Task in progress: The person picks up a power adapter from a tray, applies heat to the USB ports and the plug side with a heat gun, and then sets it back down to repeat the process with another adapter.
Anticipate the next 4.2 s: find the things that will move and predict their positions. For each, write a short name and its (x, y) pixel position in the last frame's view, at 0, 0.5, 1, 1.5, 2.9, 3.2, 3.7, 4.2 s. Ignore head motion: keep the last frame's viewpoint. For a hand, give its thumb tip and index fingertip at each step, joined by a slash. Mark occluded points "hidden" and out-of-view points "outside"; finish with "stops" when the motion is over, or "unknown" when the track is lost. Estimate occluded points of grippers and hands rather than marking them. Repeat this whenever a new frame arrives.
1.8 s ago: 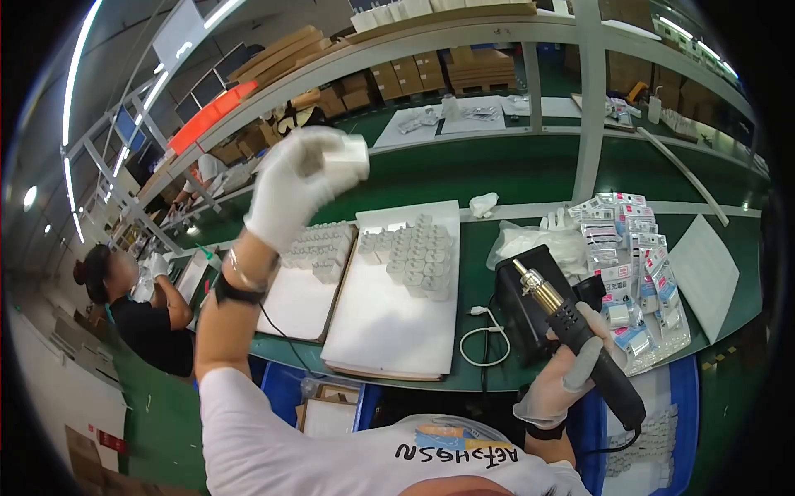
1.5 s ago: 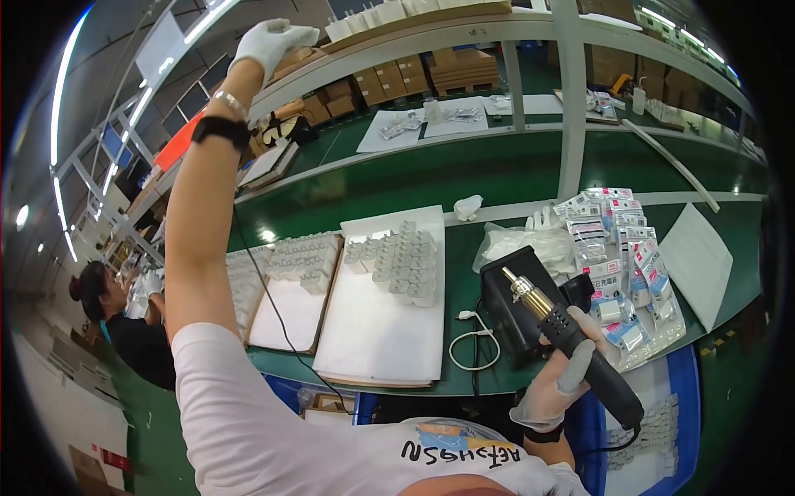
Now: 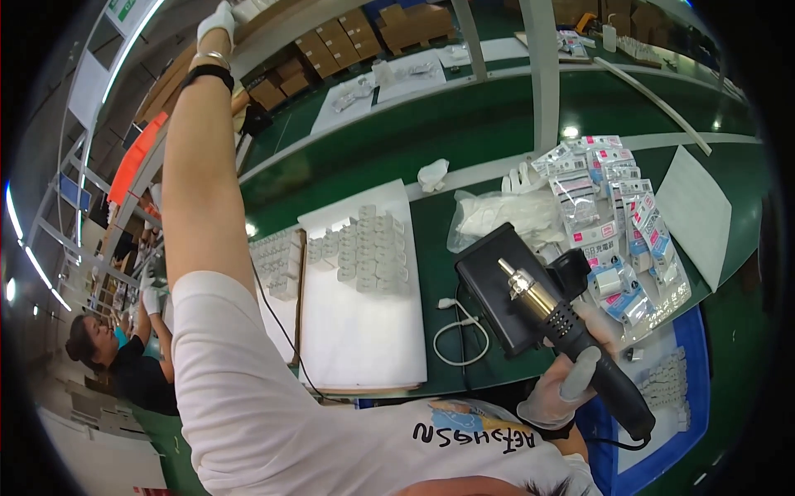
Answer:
black heat gun with metal nozzle: (578, 345) (549, 323) (517, 334) (484, 341) (469, 386) stops
white USB power adapter: (366, 283) (366, 283) (362, 282) (370, 295) (380, 353) (382, 352) (373, 350) (371, 353)
left hand: (229, 4)/(228, 20) (294, 123)/(301, 93) (375, 294)/(369, 274) (379, 308)/(368, 288) (392, 373)/(379, 334) (396, 371)/(380, 334) (397, 363)/(379, 338) (396, 364)/(378, 339)
right hand: (588, 354)/(591, 318) (581, 349)/(572, 299) (522, 361)/(549, 308) (490, 359)/(524, 306) (509, 383)/(520, 353) (507, 382)/(515, 354) (505, 371)/(508, 345) (524, 379)/(522, 351)

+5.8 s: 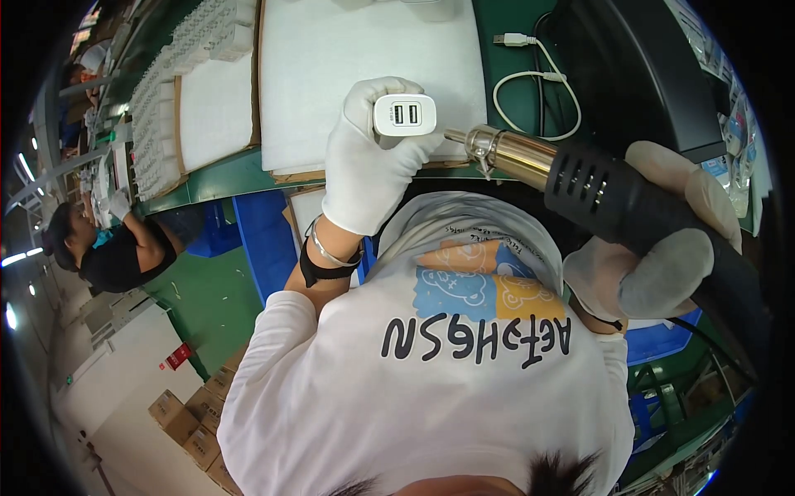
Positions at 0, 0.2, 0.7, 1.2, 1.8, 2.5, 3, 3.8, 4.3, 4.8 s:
black heat gun with metal nozzle: (602, 196) (588, 200) (613, 183) (653, 188) (662, 195) (652, 190) (652, 183) (638, 199) (628, 194) (629, 196)
white USB power adapter: (405, 115) (403, 113) (399, 114) (381, 104) (395, 109) (414, 111) (395, 104) (218, 60) hidden hidden
white USB power adapter: hidden hidden hidden hidden hidden hidden hidden outside outside (316, 2)
left hand: (429, 140)/(411, 93) (427, 140)/(405, 92) (431, 135)/(406, 89) (338, 88)/(400, 72) (412, 110)/(407, 74) (434, 131)/(412, 87) (424, 130)/(369, 64) (225, 67)/(219, 45) outside (315, 8)/(288, 3)
right hand: (732, 229)/(688, 170) (732, 241)/(687, 176) (727, 211)/(671, 149) (719, 228)/(682, 174) (736, 237)/(704, 178) (729, 242)/(704, 175) (741, 245)/(707, 174) (720, 244)/(695, 187) (695, 233)/(699, 177) (698, 233)/(695, 182)

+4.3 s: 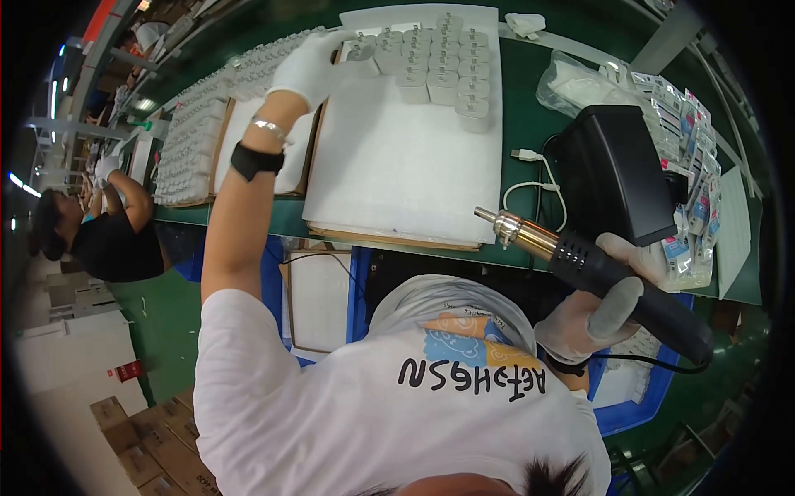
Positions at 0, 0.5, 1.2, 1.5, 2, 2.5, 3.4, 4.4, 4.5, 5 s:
black heat gun with metal nozzle: (586, 267) (587, 268) (609, 267) (597, 274) (579, 281) (578, 278) (571, 277) (576, 283) (575, 280) (574, 273)
white USB power adapter: (359, 58) (367, 81) (432, 202) (439, 209) (444, 213) stops
left hand: (347, 64)/(345, 39) (366, 88)/(344, 74) (439, 232)/(433, 179) (442, 240)/(440, 185) (449, 242)/(445, 188) (448, 242)/(444, 191) stops
right hand: (635, 285)/(642, 249) (638, 285)/(639, 253) (657, 284)/(648, 246) (654, 278)/(641, 253) (665, 283)/(649, 258) (658, 272)/(641, 251) (667, 293)/(650, 271) (662, 296)/(646, 270) (660, 292)/(644, 268) (653, 277)/(635, 255)

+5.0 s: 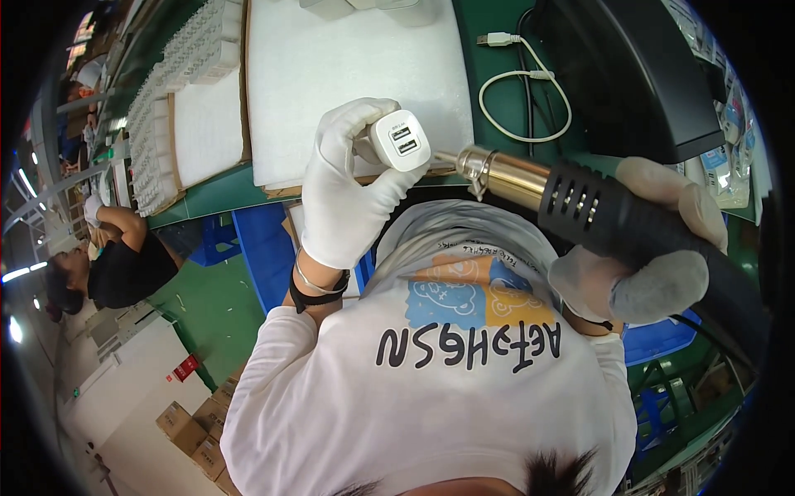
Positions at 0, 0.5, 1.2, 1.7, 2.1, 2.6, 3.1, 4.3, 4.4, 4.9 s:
black heat gun with metal nozzle: (596, 211) (592, 213) (596, 214) (581, 250) (580, 242) (588, 203) (590, 211) (603, 209) (603, 211) (631, 199)
white USB power adapter: (401, 141) (401, 141) (398, 142) (397, 143) (384, 146) (396, 148) (398, 149) (397, 146) (396, 145) (398, 121)
right hand: (721, 241)/(686, 185) (719, 247)/(684, 188) (718, 250)/(683, 190) (740, 278)/(710, 221) (729, 265)/(698, 210) (716, 237)/(679, 183) (725, 266)/(690, 204) (709, 255)/(674, 199) (705, 243)/(668, 186) (723, 259)/(680, 180)

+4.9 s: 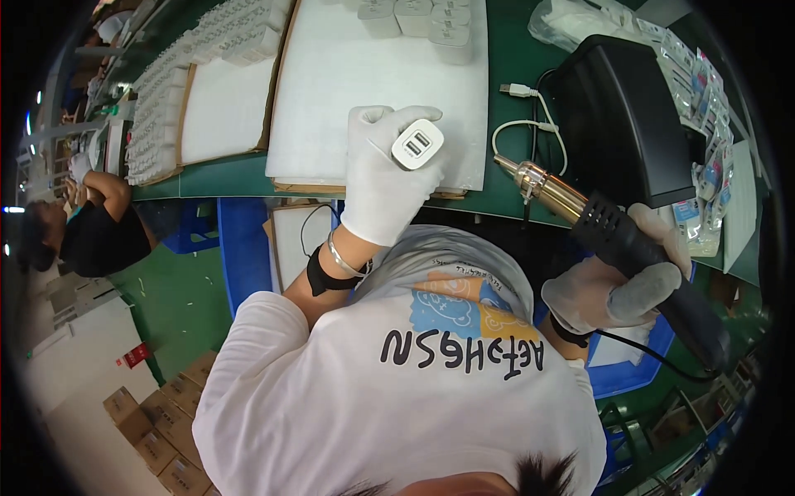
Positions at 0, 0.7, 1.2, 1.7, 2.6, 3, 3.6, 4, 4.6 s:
black heat gun with metal nozzle: (609, 233) (590, 229) (586, 232) (584, 227) (564, 183) (565, 214) (549, 212) (556, 214) (623, 227)
left hand: (432, 157)/(430, 117) (446, 145)/(428, 115) (439, 145)/(418, 100) (435, 145)/(421, 99) (446, 156)/(427, 116) (446, 156)/(429, 114) (444, 162)/(430, 114) (455, 161)/(428, 112) (464, 159)/(431, 107)
right hand: (681, 276)/(649, 222) (653, 269)/(656, 216) (641, 274)/(668, 213) (649, 254)/(651, 196) (647, 200)/(619, 152) (640, 223)/(634, 158) (622, 230)/(630, 162) (622, 242)/(643, 173) (697, 289)/(662, 211)

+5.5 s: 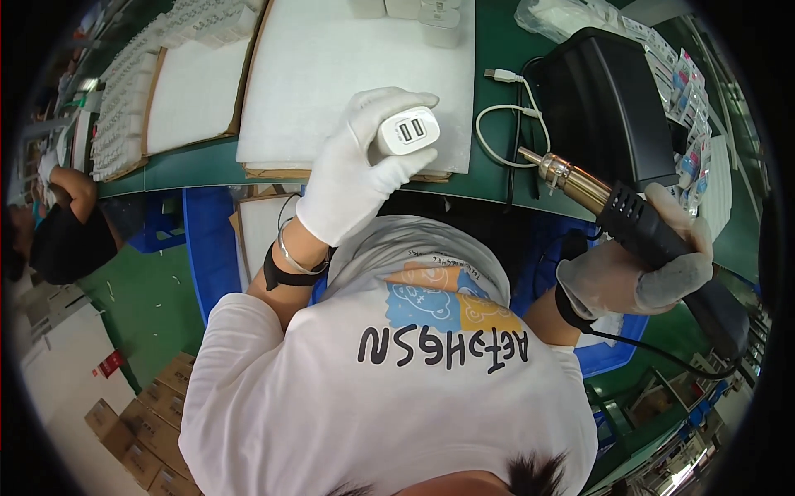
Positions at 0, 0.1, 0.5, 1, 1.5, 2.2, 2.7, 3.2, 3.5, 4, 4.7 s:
black heat gun with metal nozzle: (634, 223) (631, 225) (632, 222) (623, 221) (604, 203) (586, 210) (596, 203) (587, 205) (575, 260) (615, 204) (609, 206)
white USB power adapter: (409, 130) (402, 130) (428, 137) (431, 130) (433, 129) (433, 133) (434, 132) (436, 135) (435, 135) (430, 134) (428, 133)
left hand: (428, 159)/(426, 102) (427, 160)/(423, 105) (435, 163)/(435, 110) (445, 155)/(437, 104) (456, 158)/(442, 108) (459, 155)/(446, 117) (458, 157)/(445, 119) (457, 155)/(443, 118) (445, 155)/(435, 114) (445, 154)/(434, 116) (451, 159)/(430, 107)
right hand: (708, 269)/(670, 203) (706, 271)/(669, 204) (703, 273)/(667, 200) (681, 260)/(659, 200) (636, 232)/(653, 203) (639, 233)/(650, 199) (641, 251)/(650, 210) (639, 247)/(644, 203) (626, 222)/(630, 177) (652, 245)/(650, 197) (680, 243)/(645, 182)

